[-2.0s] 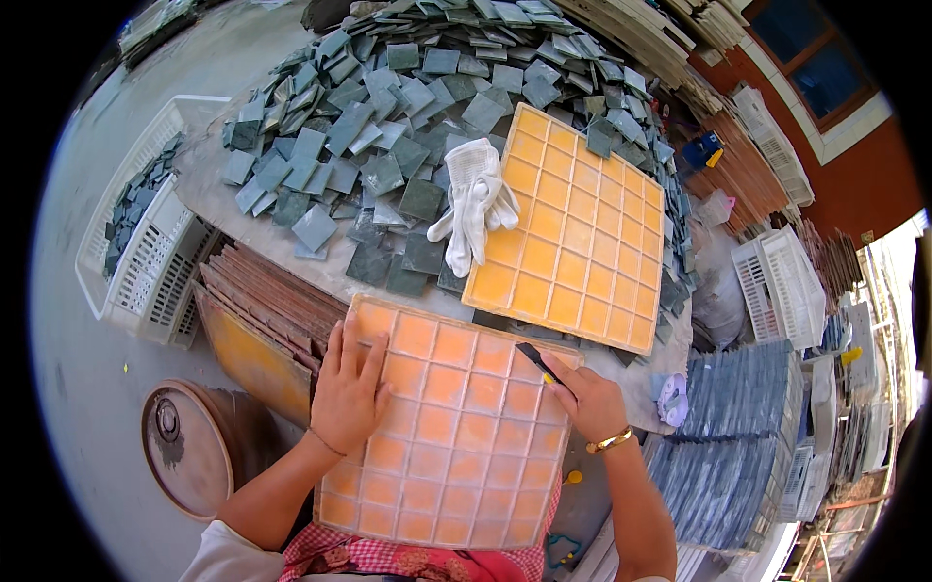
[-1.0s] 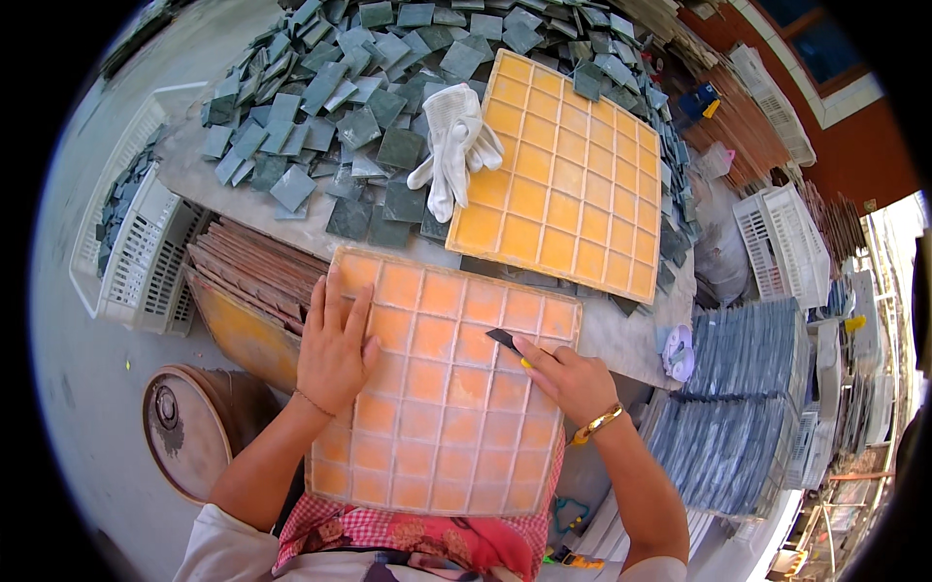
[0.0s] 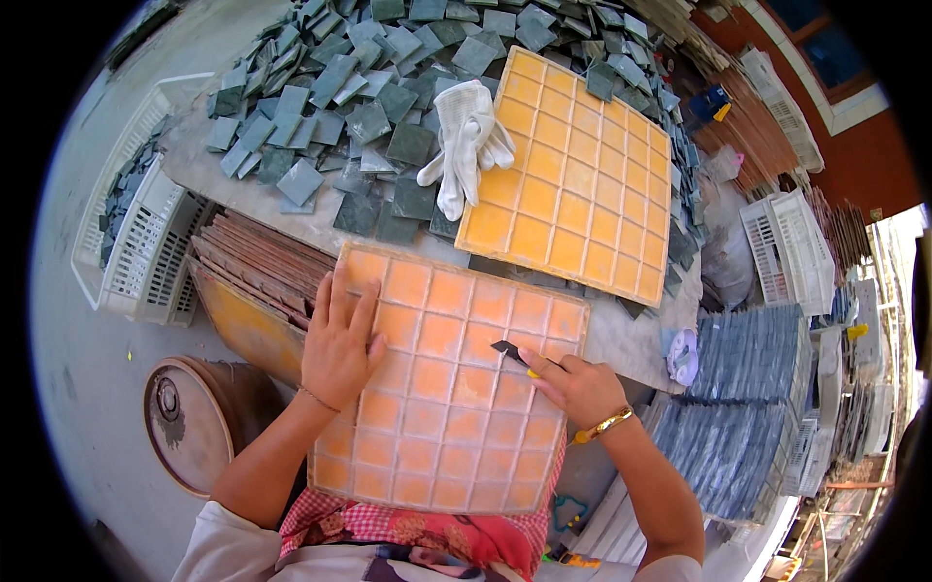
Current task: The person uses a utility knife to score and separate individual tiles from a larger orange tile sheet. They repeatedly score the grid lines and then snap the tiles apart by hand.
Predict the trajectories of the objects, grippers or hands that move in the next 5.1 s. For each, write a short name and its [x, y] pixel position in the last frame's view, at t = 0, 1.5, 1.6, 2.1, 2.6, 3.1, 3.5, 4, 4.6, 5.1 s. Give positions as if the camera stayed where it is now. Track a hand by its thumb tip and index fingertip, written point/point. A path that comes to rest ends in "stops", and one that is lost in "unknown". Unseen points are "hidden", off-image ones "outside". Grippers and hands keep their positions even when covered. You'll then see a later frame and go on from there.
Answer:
black and yellow utility knife: [532, 368] [518, 403] [515, 388] [517, 451] [529, 437] [533, 443] [514, 449] [504, 464] [505, 423] [502, 417]
pale orange grid sheet: [446, 383] [440, 385] [437, 377] [439, 385] [450, 383] [456, 389] [452, 392] [453, 402] [446, 393] [448, 390]
right hand: [539, 381]/[524, 346] [524, 420]/[509, 387] [520, 410]/[505, 376] [519, 466]/[519, 431] [523, 452]/[534, 417] [521, 456]/[537, 424] [503, 461]/[524, 428] [502, 469]/[520, 435] [501, 428]/[522, 392] [504, 421]/[528, 387]

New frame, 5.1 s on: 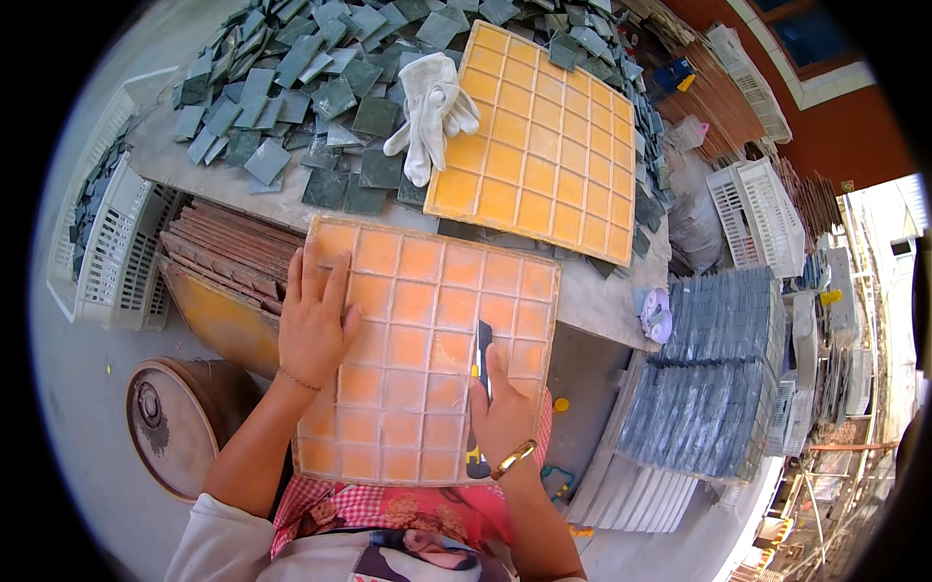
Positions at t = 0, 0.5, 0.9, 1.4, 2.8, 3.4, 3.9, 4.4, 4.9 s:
black and yellow utility knife: [482, 377] [478, 388] [560, 294] [568, 261] [573, 281] [565, 290] [567, 322] [551, 327] [538, 331]
pale orange grid sheet: [425, 352] [431, 356] [431, 353] [444, 335] [458, 335] [456, 346] [449, 336] [447, 339] [444, 343]
left hand: [348, 304]/[344, 252] [348, 306]/[346, 252] [344, 307]/[340, 251] [359, 295]/[357, 240] [372, 295]/[374, 241] [372, 302]/[374, 248] [369, 294]/[367, 243] unknown
right hand: [484, 381]/[505, 344] [467, 396]/[491, 354] [558, 310]/[554, 270] [566, 275]/[552, 242] [573, 289]/[557, 260] [565, 304]/[549, 271] [562, 333]/[567, 292] [546, 332]/[557, 300] [538, 334]/[553, 303]

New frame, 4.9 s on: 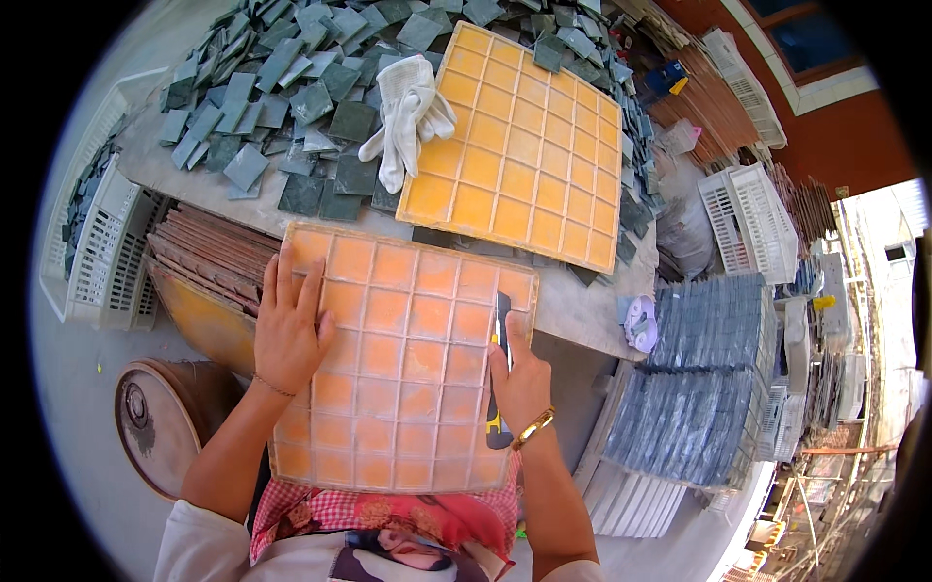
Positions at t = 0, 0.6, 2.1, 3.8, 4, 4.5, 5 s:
black and yellow utility knife: [501, 346] [531, 348] [423, 349] [461, 313] [466, 290] [454, 340] [402, 337]
pale orange grid sheet: [400, 358] [405, 360] [367, 362] [359, 349] [367, 348] [362, 361] [348, 350]
left hand: [318, 312]/[318, 260] [321, 312]/[318, 260] [293, 316]/[289, 267] [297, 310]/[291, 257] [301, 308]/[293, 257] [300, 318]/[292, 266] [291, 311]/[284, 258]
right hand: [500, 350]/[517, 317] [518, 352]/[535, 318] [418, 351]/[441, 315] [466, 314]/[448, 279] [467, 303]/[450, 265] [455, 349]/[447, 306] [394, 341]/[409, 302]

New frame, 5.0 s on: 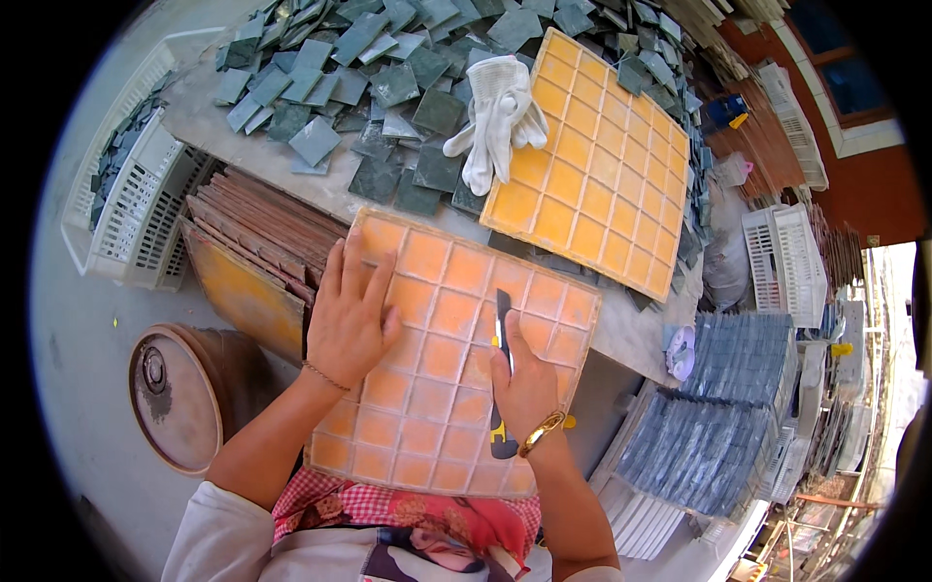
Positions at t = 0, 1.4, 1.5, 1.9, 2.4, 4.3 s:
black and yellow utility knife: [502, 348] [502, 275] [501, 275] [516, 283] [490, 323] [491, 323]
pale orange grid sheet: [450, 358] [408, 358] [412, 353] [426, 356] [417, 357] [429, 352]
left hand: [385, 309]/[386, 252] [359, 308]/[356, 251] [361, 303]/[358, 246] [368, 306]/[368, 246] stops
right hand: [495, 351]/[512, 313] [507, 294]/[491, 253] [501, 292]/[485, 249] [511, 304]/[495, 260] [491, 336]/[482, 294] [492, 341]/[471, 302]

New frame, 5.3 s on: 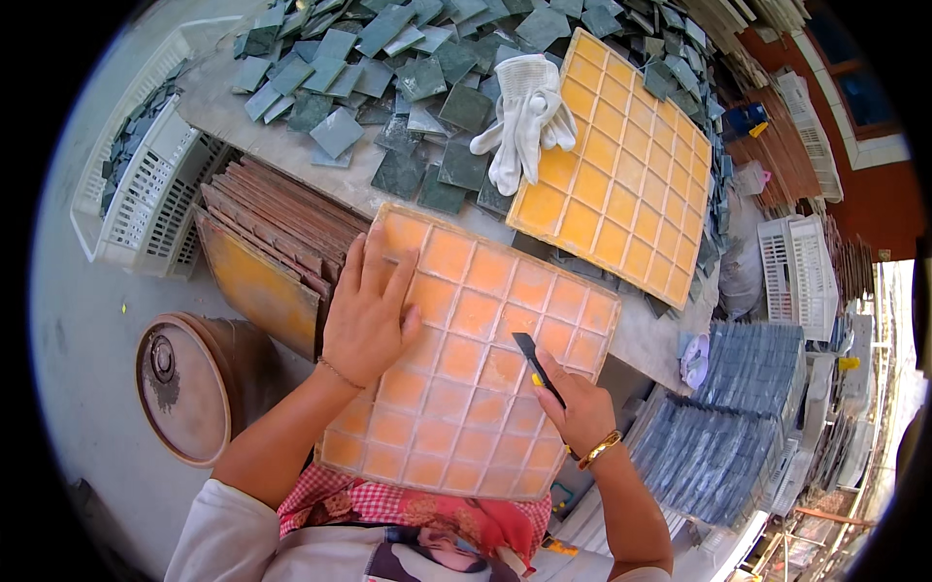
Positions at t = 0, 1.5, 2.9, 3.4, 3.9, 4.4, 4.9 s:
black and yellow utility knife: [542, 377] [537, 396] [552, 412] [598, 439] [575, 449] [517, 449] [518, 385]
pale orange grid sheet: [465, 356] [477, 372] [526, 382] [522, 385] [551, 394] [486, 389] [457, 399]
left hand: [407, 306]/[410, 249] [410, 315]/[417, 259] [519, 362]/[521, 355] [563, 378]/[577, 372] [506, 375]/[533, 355] [379, 386]/[391, 361] [361, 391]/[368, 367]
right hand: [534, 390]/[538, 348] [512, 408]/[541, 371] [551, 418]/[576, 386] [591, 442]/[621, 410] [567, 458]/[590, 423] [502, 458]/[527, 416] [527, 399]/[502, 369]

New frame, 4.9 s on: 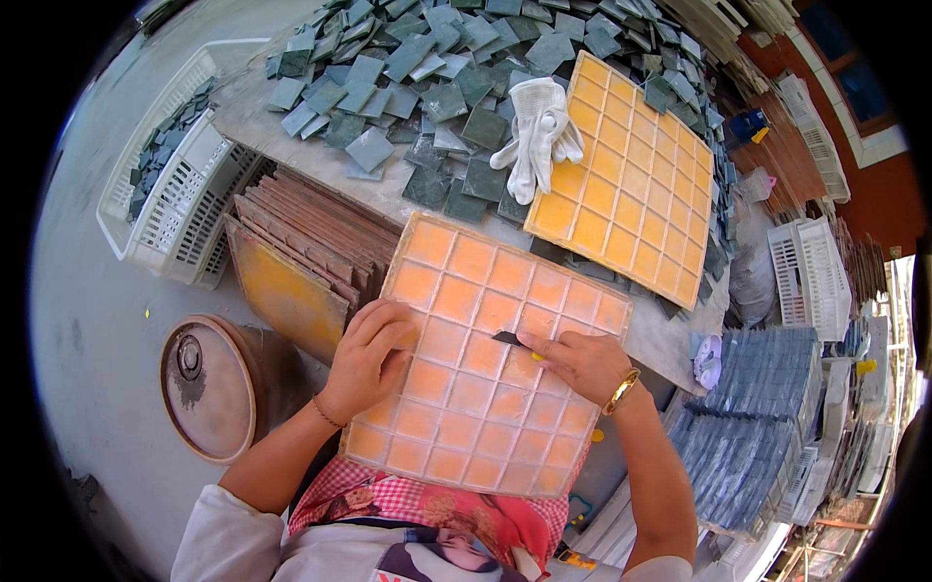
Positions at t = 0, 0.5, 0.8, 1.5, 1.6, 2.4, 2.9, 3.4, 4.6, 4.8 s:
black and yellow utility knife: [537, 352] [531, 374] [538, 349] [544, 435] [536, 437] [501, 451] [524, 459] [596, 470] [596, 455] [593, 457]
pale orange grid sheet: [485, 358] [490, 346] [494, 342] [502, 353] [502, 354] [501, 367] [525, 369] [540, 375] [560, 375] [561, 375]
left hand: [401, 352]/[409, 328] [406, 344]/[415, 321] [411, 340]/[419, 315] [414, 348]/[425, 324] [414, 348]/[424, 326] [413, 358]/[422, 335] [430, 359]/[442, 336] [525, 437]/[536, 428] [553, 428]/[542, 423] [559, 428]/[547, 423]
right hand: [545, 366]/[523, 336] [537, 387]/[515, 357] [542, 371]/[525, 336] [539, 447]/[548, 412] [533, 450]/[543, 415] [503, 463]/[519, 429] [514, 474]/[529, 442] [587, 478]/[607, 450] [583, 467]/[603, 439] [588, 465]/[609, 437]

